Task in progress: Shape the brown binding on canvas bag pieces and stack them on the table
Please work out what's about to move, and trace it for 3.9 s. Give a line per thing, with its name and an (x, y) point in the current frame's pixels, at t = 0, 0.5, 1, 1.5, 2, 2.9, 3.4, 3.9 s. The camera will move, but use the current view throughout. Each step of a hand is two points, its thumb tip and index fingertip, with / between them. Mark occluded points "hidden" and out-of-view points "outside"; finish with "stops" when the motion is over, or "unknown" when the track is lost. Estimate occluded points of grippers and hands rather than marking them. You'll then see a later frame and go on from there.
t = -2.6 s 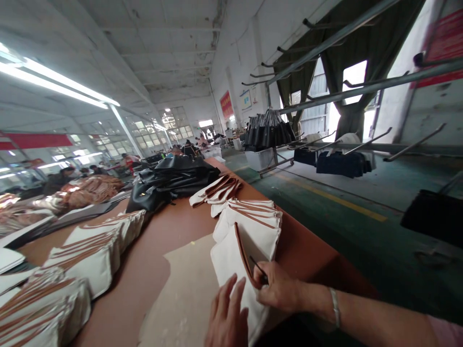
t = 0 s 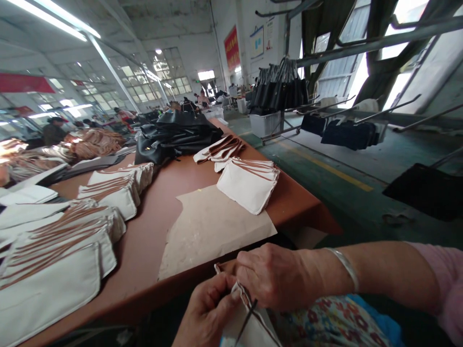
thin black metal tool: (247, 319) (251, 258) (245, 249) (246, 245) (242, 244) (261, 274) (253, 243) (256, 248)
brown-trimmed canvas bag piece: (246, 320) (244, 308) (246, 301) (246, 299) (243, 300) (246, 308) (247, 307) (252, 307)
left hand: (246, 287)/(247, 303) (241, 290)/(241, 300) (241, 281)/(238, 290) (243, 276)/(240, 289) (242, 271)/(236, 285) (240, 271)/(240, 290) (246, 279)/(237, 298) (246, 278)/(238, 294)
right hand: (245, 290)/(250, 286) (245, 278)/(247, 274) (247, 271)/(251, 272) (247, 271)/(251, 270) (243, 280)/(247, 275) (255, 280)/(246, 285) (251, 272)/(254, 277) (253, 289)/(255, 288)

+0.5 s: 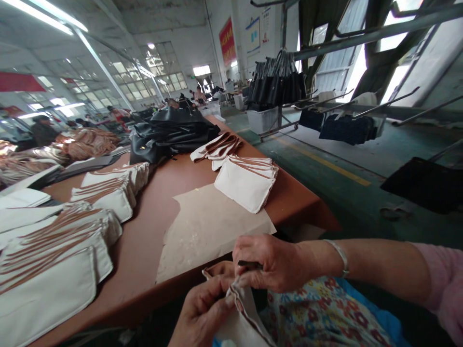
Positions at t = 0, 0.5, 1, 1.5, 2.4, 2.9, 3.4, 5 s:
thin black metal tool: (250, 264) (243, 254) (244, 250) (241, 248) (260, 280) (252, 247) (255, 252) (237, 240)
brown-trimmed canvas bag piece: (242, 318) (244, 310) (244, 309) (242, 309) (246, 317) (247, 317) (251, 316) (236, 314)
left hand: (239, 298)/(240, 308) (239, 289)/(237, 298) (241, 284)/(238, 297) (241, 277)/(234, 292) (239, 277)/(238, 297) (244, 286)/(236, 306) (245, 286)/(237, 302) (210, 296)/(213, 303)
right hand: (244, 287)/(245, 281) (246, 278)/(250, 278) (245, 277)/(250, 276) (242, 286)/(246, 281) (254, 286)/(245, 293) (250, 279)/(253, 283) (252, 296)/(254, 294) (231, 282)/(227, 273)

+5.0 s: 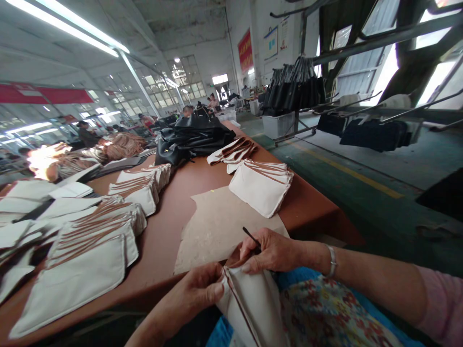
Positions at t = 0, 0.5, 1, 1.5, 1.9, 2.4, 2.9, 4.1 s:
thin black metal tool: (252, 237) (262, 267) (274, 314) (262, 251) (262, 249) (262, 251) (261, 255) (281, 270)
brown-trimmed canvas bag piece: (250, 304) (263, 311) (264, 316) (265, 313) (265, 311) (266, 314) (267, 315) (264, 321)
left hand: (227, 283)/(229, 291) (251, 291)/(250, 302) (260, 294)/(257, 299) (264, 293)/(261, 306) (262, 287)/(256, 297) (258, 288)/(258, 291) (265, 287)/(255, 294) (267, 285)/(259, 306)
right hand: (246, 274)/(242, 267) (261, 285)/(255, 283) (264, 291)/(267, 291) (271, 280)/(267, 281) (269, 275)/(266, 279) (266, 300)/(267, 279) (264, 290)/(266, 285) (272, 286)/(265, 281)

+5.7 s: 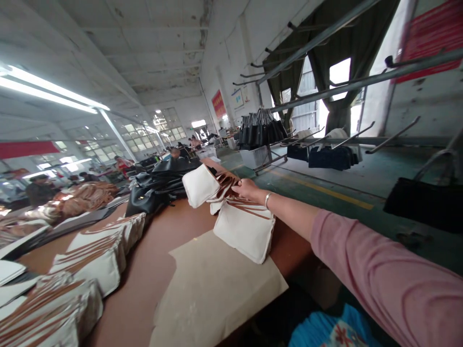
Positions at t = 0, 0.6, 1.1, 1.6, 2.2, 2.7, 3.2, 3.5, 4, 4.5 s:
thin black metal tool: hidden (262, 228) (268, 294) (250, 293) outside (245, 321) (247, 316) (241, 323) (249, 322) hidden
brown-trimmed canvas bag piece: (242, 233) (244, 237) (295, 339) outside outside outside outside outside outside outside
right hand: (231, 193)/(235, 194) (264, 236)/(264, 233) (284, 341)/(279, 329) (261, 342)/(249, 332) outside outside outside outside outside outside

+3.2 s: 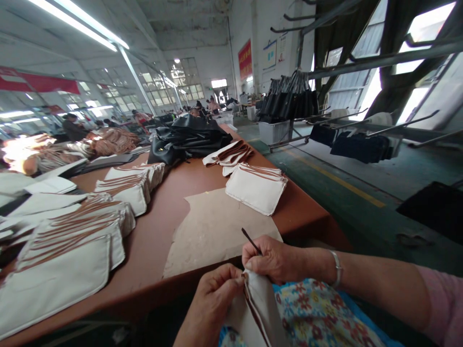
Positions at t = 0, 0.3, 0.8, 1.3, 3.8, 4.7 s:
left hand: (245, 280)/(243, 291) (244, 269)/(245, 284) (244, 274)/(242, 290) (249, 276)/(238, 293) unknown
right hand: (247, 270)/(251, 272) (239, 277)/(246, 269) (252, 275)/(250, 273) (261, 284)/(255, 291) unknown

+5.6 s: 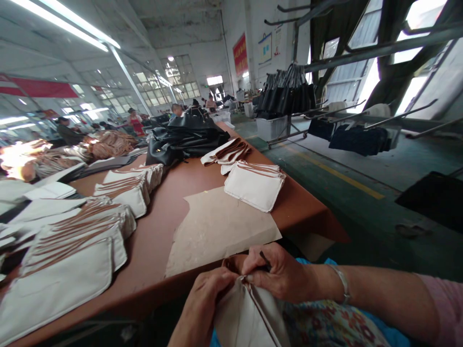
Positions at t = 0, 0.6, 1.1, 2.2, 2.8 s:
thin black metal tool: (265, 259) (269, 252) (258, 249) (256, 249) (257, 256)
brown-trimmed canvas bag piece: (247, 311) (256, 319) (257, 314) (261, 312) (265, 320)
left hand: (231, 275)/(239, 285) (252, 284)/(245, 307) (242, 278)/(238, 303) (235, 289)/(242, 292) (241, 301)/(250, 296)
right hand: (248, 280)/(248, 284) (255, 279)/(252, 276) (249, 280)/(252, 288) (244, 277)/(256, 290) (256, 290)/(255, 292)

